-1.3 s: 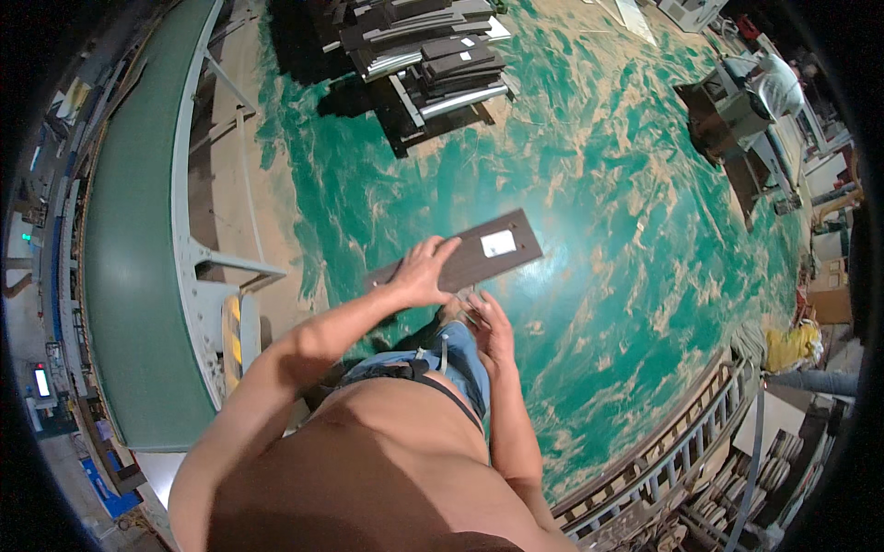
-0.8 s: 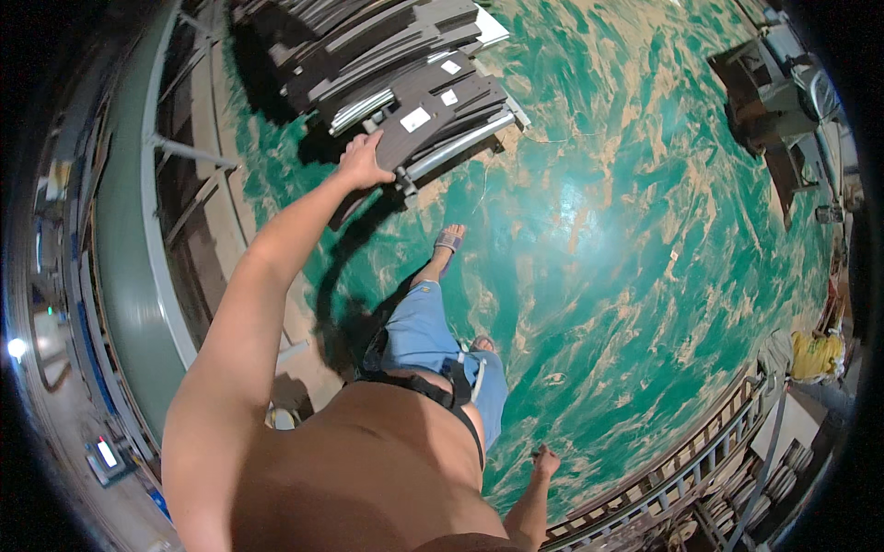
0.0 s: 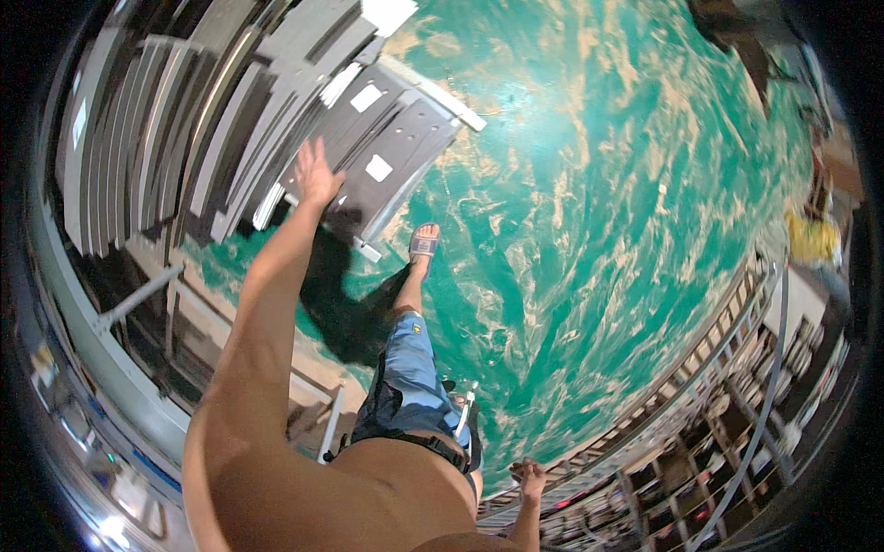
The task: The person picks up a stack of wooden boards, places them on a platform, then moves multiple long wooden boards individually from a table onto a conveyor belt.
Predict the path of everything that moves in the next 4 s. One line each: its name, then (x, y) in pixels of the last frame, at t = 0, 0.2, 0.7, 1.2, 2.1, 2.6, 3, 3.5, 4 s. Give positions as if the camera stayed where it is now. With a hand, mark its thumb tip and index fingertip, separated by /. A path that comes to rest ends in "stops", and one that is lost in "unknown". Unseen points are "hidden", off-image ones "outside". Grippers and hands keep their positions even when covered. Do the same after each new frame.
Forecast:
left hand: (343, 173)/(320, 139) (380, 191)/(368, 182) (545, 442)/(541, 438) (529, 522)/(533, 520) (548, 479)/(549, 474) (518, 498)/(522, 494) (464, 533)/(467, 530) (426, 519)/(424, 516) (380, 525)/(377, 523)
right hand: (530, 461)/(525, 462) (502, 449)/(496, 451) (542, 462)/(560, 456) (543, 469)/(551, 459) (466, 518)/(464, 515) (450, 515)/(442, 516) (430, 522)/(422, 523) (390, 527)/(387, 524) (367, 543)/(365, 541)

